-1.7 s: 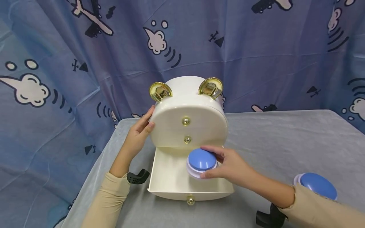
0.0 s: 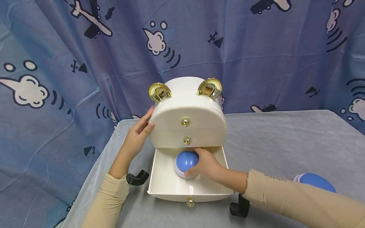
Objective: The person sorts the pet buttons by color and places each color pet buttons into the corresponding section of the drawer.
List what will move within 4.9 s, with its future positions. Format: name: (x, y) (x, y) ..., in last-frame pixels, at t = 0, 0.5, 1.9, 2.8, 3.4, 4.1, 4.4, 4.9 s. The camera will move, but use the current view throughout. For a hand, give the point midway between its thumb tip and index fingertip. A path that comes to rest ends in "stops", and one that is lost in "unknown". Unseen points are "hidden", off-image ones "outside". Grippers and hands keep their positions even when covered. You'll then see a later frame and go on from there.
blue pet button with white base: (315, 182) (315, 182) (315, 182) (316, 189) (313, 181) (243, 159) (221, 162) (210, 170)
right hand: (193, 161) (215, 160) (327, 179) (324, 190) (322, 180) (250, 156) (226, 160) (214, 170)

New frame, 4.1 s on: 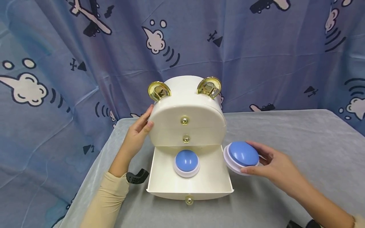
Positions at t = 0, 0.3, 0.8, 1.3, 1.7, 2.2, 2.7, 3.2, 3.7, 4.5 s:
blue pet button with white base: (242, 157) (219, 161) (209, 169) (206, 175) stops
white drawer with gold knob: (189, 175) (189, 175) (189, 175) (189, 175) (189, 175) (189, 175) (189, 175) (189, 175) (189, 174) (188, 162)
right hand: (249, 154) (225, 159) (213, 169) (210, 176) (211, 177) (207, 174) (204, 218) (195, 205) (194, 197) (193, 173)

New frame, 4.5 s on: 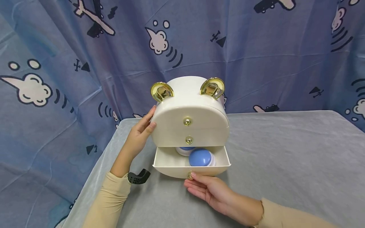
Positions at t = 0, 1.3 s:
white drawer with gold knob: (191, 163) (190, 154)
right hand: (196, 174) (196, 157)

